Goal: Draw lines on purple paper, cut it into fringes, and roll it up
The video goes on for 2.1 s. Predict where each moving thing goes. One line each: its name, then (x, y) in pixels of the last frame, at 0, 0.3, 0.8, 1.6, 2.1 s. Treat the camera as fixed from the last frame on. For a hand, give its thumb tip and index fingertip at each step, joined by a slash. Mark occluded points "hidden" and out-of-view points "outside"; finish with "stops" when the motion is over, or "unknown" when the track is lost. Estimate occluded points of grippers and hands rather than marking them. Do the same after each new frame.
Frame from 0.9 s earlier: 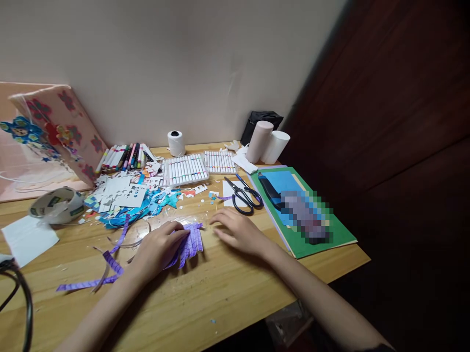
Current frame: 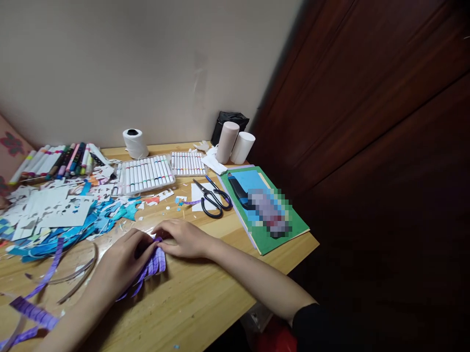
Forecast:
right hand: (157, 247)/(153, 238) (172, 247)/(157, 241) (162, 250)/(158, 252) (158, 239)/(161, 242) (165, 242)/(162, 245)

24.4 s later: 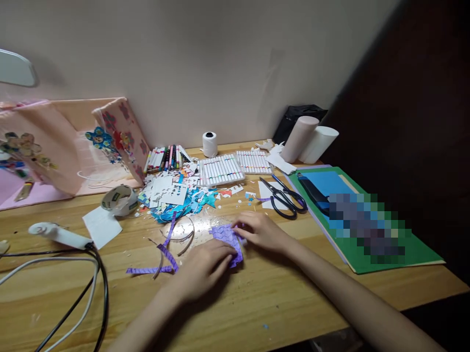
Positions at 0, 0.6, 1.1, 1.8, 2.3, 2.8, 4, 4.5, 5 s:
left hand: (231, 257)/(241, 257) (247, 282)/(250, 247) (250, 288)/(249, 249) (253, 300)/(249, 249) unknown
right hand: (238, 228)/(234, 230) (238, 228)/(236, 228) (234, 228)/(234, 230) (225, 230)/(226, 232) (234, 230)/(232, 230) (234, 229)/(232, 230) stops

